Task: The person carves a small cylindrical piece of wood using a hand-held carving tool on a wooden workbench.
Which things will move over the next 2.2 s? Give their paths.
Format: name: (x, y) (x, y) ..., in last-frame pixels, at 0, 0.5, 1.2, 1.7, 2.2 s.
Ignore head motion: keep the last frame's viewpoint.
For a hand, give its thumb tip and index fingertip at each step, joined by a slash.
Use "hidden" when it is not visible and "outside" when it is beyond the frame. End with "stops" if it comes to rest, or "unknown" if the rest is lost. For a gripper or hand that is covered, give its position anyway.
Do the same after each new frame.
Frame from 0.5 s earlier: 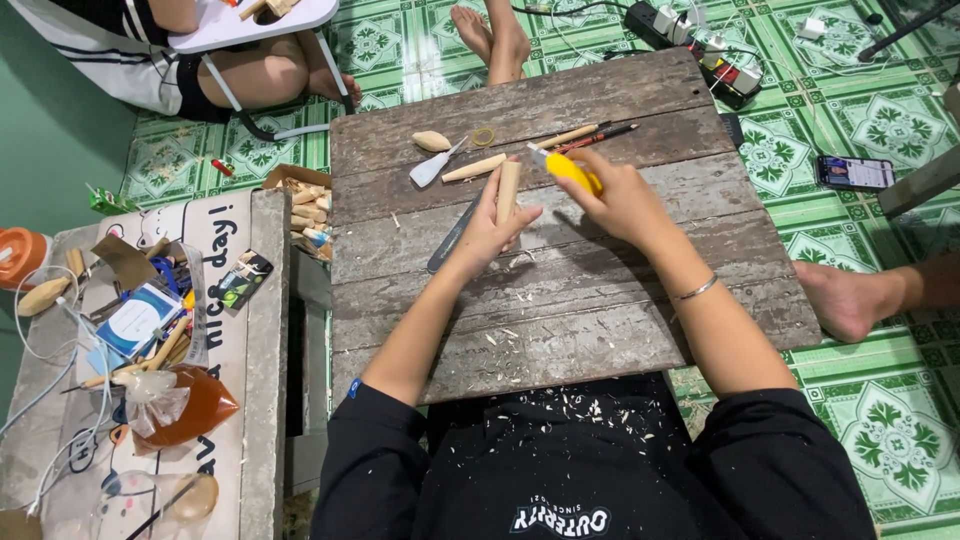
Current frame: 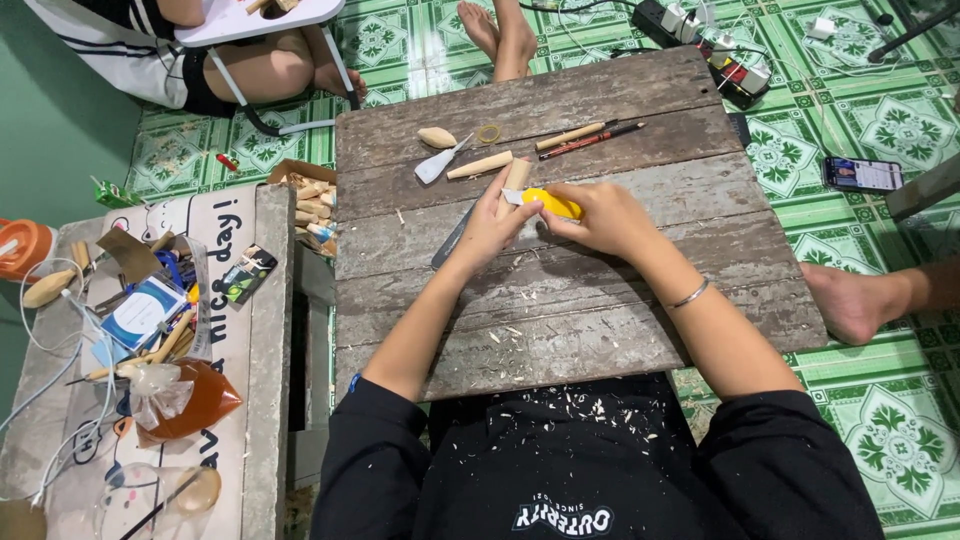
yellow utility knife: (547, 202) (550, 202) (544, 205) (579, 167) (551, 204)
right hand: (552, 218)/(549, 192) (553, 219)/(552, 193) (543, 221)/(544, 194) (573, 182)/(582, 158) (556, 221)/(553, 193)

